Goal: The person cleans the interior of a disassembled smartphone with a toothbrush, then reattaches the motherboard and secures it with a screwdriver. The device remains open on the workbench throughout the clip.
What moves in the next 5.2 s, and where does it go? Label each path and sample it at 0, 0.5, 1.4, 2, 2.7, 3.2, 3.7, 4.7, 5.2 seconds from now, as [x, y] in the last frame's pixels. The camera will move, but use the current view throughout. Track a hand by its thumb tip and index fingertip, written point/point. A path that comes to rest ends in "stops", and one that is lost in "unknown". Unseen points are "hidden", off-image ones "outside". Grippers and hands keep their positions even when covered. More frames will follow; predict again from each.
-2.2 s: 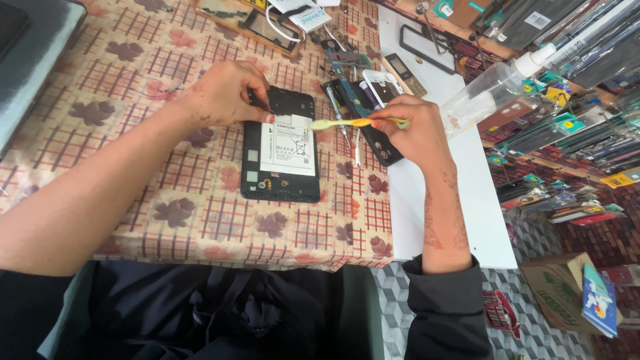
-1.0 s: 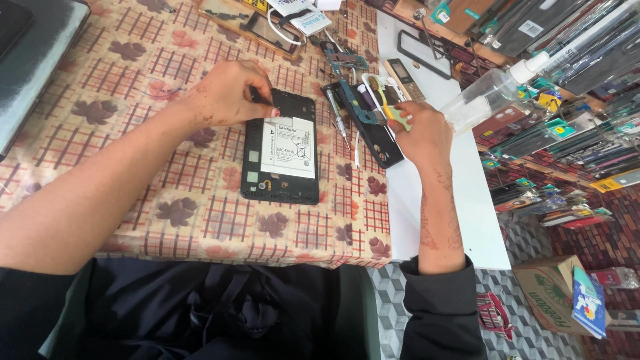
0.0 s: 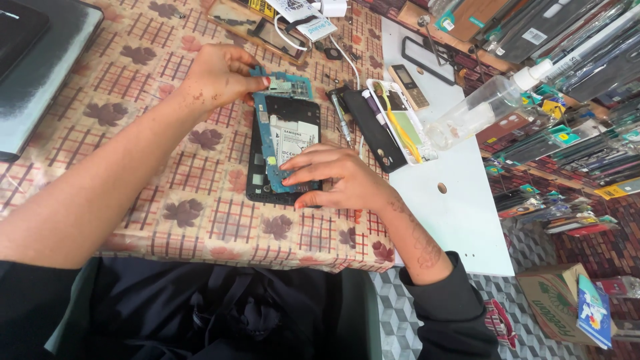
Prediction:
blue phone motherboard: [283, 87] [282, 104] [280, 102] [279, 111] [282, 104] [288, 105] [295, 108] stops
left hand: [266, 82]/[260, 72] [262, 97]/[253, 87] [258, 90]/[257, 84] [255, 96]/[254, 90] [258, 93]/[254, 85] [265, 101]/[262, 86] [257, 173]/[277, 97] [267, 183]/[282, 87] [268, 185]/[286, 89]
right hand: [299, 210]/[290, 184] [312, 175]/[308, 162] [304, 217]/[293, 190] [283, 185]/[278, 174] [285, 178]/[285, 172] [284, 179]/[287, 174] [287, 178]/[291, 172] [296, 187]/[289, 178] [295, 190]/[286, 182]

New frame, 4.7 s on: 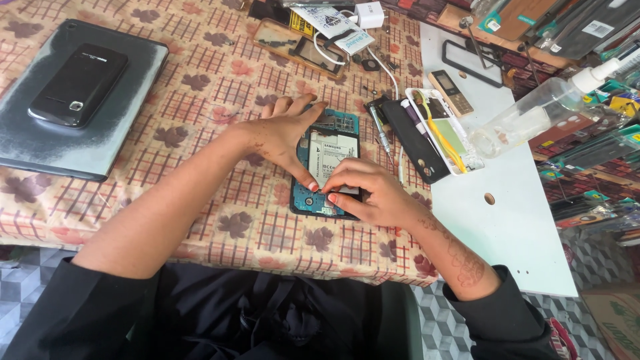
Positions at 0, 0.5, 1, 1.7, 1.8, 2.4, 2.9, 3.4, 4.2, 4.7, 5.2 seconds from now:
right hand: [333, 200]/[326, 191] [332, 203]/[323, 195] [330, 208]/[323, 198] [339, 213]/[328, 190] [340, 215]/[328, 192] [333, 233]/[326, 197] [324, 233]/[324, 199] [324, 233]/[329, 198] stops

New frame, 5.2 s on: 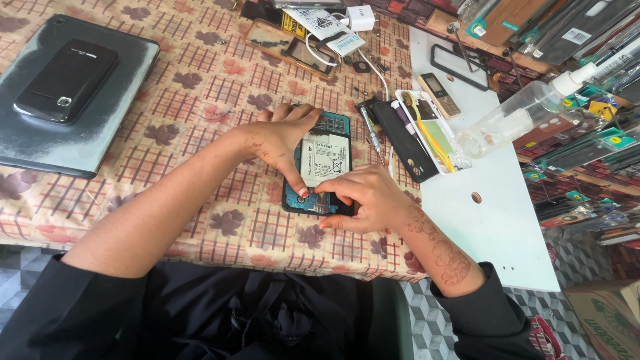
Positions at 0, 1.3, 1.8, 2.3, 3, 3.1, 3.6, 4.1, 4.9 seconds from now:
right hand: [322, 227]/[318, 194] [320, 219]/[316, 193] [321, 218]/[317, 194] [321, 220]/[318, 195] [320, 220]/[318, 195] [320, 220]/[318, 195] [321, 219]/[317, 196] [317, 220]/[319, 193] [311, 214]/[324, 196]

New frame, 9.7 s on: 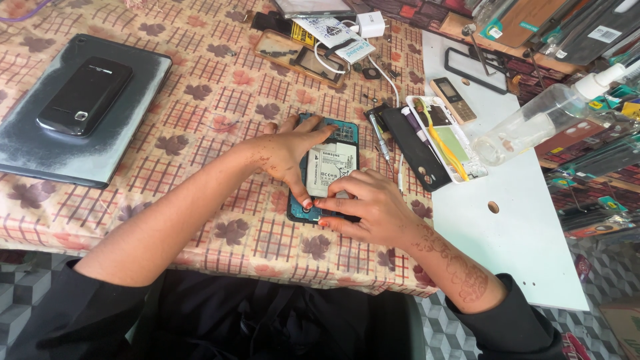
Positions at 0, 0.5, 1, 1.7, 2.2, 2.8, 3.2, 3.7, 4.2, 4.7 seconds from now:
right hand: [324, 226]/[322, 206] [322, 224]/[322, 206] [325, 227]/[321, 207] [325, 219]/[321, 204] [325, 219]/[322, 204] [340, 205]/[322, 199] [342, 205]/[323, 201] [342, 207]/[324, 204] [337, 216]/[319, 209] [336, 211]/[319, 204]

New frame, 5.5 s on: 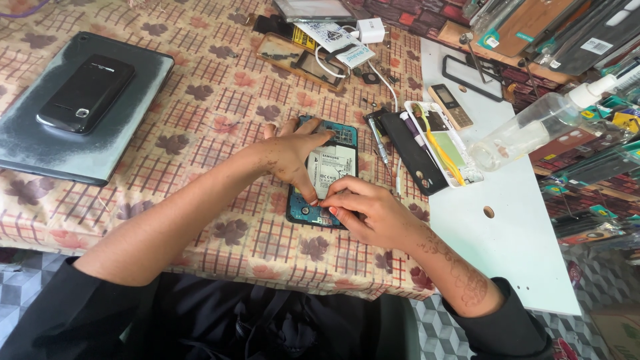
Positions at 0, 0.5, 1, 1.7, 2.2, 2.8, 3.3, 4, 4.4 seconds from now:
silver precision screwdriver: [379, 143] [379, 143] [379, 143] [379, 143] [378, 141] [373, 142] [420, 137] [335, 208] [328, 198]
left hand: [303, 209]/[328, 135] [308, 208]/[328, 135] [303, 212]/[328, 136] [309, 211]/[325, 130] [311, 210]/[339, 141] [308, 203]/[359, 157] [321, 202]/[339, 130] outside outside
right hand: [333, 211]/[323, 207] [334, 218]/[327, 212] [334, 211]/[325, 207] [405, 145]/[402, 137] [383, 159]/[387, 141] [387, 159]/[388, 135] [400, 136]/[400, 131] [335, 226]/[313, 198] [326, 222]/[316, 202]

